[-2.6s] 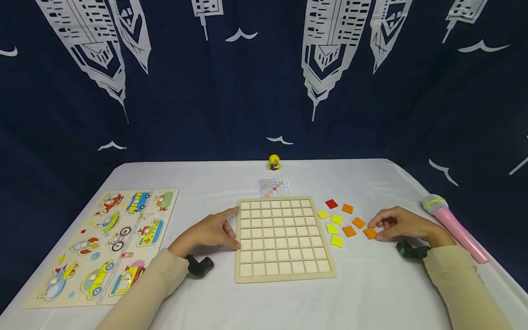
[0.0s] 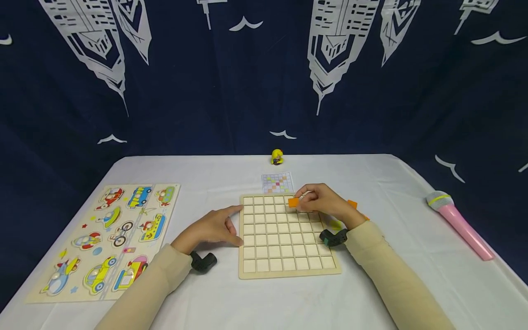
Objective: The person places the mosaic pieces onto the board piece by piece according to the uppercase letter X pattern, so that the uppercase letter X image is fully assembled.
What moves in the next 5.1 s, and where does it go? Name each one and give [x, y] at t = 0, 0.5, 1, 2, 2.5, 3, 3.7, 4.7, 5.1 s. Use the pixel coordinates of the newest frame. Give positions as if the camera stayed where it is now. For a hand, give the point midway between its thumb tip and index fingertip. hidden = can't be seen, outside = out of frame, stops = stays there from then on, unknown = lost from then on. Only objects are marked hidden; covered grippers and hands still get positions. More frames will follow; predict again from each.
orange square mosaic tile: [294, 202] [277, 201] [265, 206] [259, 209] stops
right hand: [302, 203] [284, 202] [273, 206] [270, 209] [291, 210] [315, 209] [341, 222] stops

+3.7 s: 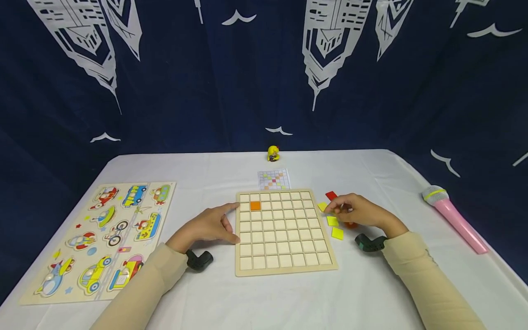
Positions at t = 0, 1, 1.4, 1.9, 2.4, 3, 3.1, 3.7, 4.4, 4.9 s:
yellow square mosaic tile: [332, 221] [333, 221] [332, 216] [326, 206] [315, 202] [300, 201] stops
right hand: [337, 218] [341, 222] [340, 219] [336, 209] [322, 204] [308, 202] [307, 202] [306, 205] [310, 204] [330, 204]

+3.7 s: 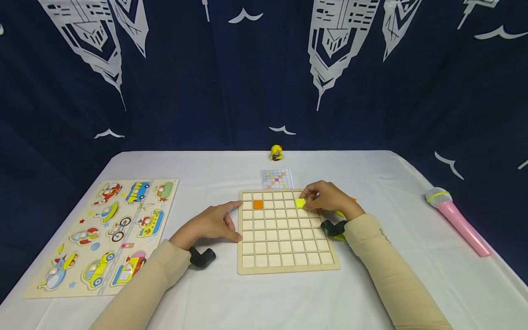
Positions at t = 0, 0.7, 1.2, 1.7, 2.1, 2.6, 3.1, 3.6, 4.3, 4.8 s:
orange square mosaic tile: [353, 224] [353, 224] [353, 224] [353, 224] [353, 224] [353, 223] [352, 221] [340, 213] [316, 208] [304, 205]
right hand: [309, 204] [313, 204] [333, 204] [357, 213] [362, 222] [362, 225] [360, 222] [349, 214] [325, 210] [312, 207]

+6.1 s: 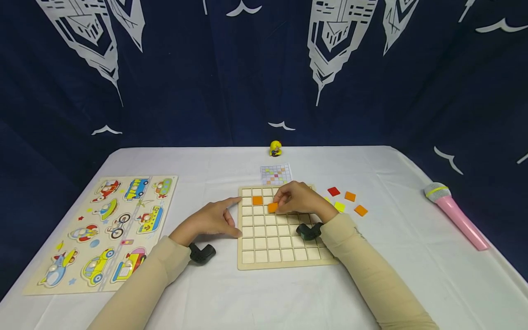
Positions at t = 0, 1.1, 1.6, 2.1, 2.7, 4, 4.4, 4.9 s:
yellow square mosaic tile: [340, 229] [340, 229] [340, 229] [340, 229] [340, 229] [339, 225] [334, 218] [324, 213]
right hand: [282, 210] [280, 209] [297, 206] [326, 205] [346, 223] [348, 227] [342, 221] [333, 215]

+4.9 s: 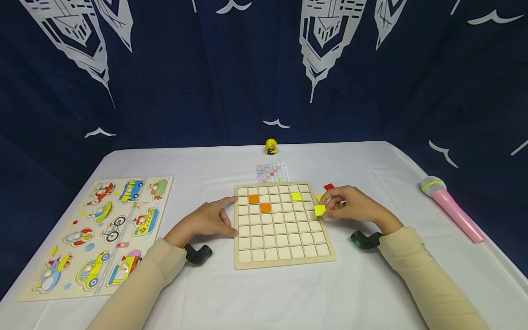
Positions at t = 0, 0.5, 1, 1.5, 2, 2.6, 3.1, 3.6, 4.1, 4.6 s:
yellow square mosaic tile: [320, 210] [308, 204] [298, 205] [289, 205] stops
right hand: [328, 212] [316, 207] [306, 207] [296, 206] [296, 207] [307, 201] [330, 192] [338, 189] stops

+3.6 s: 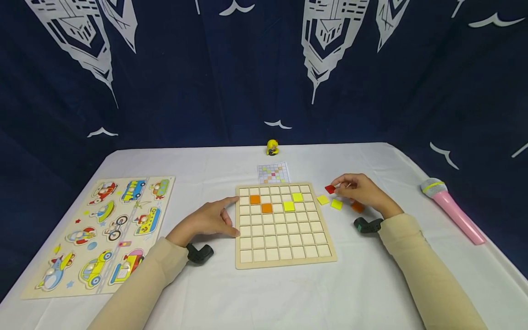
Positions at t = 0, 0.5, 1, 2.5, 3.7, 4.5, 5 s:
red square mosaic tile: [330, 189] [331, 189] [331, 189] [316, 198] [287, 202] [284, 201] [283, 203]
right hand: [339, 190] [339, 190] [339, 190] [325, 201] [297, 203] [293, 204] [292, 206]

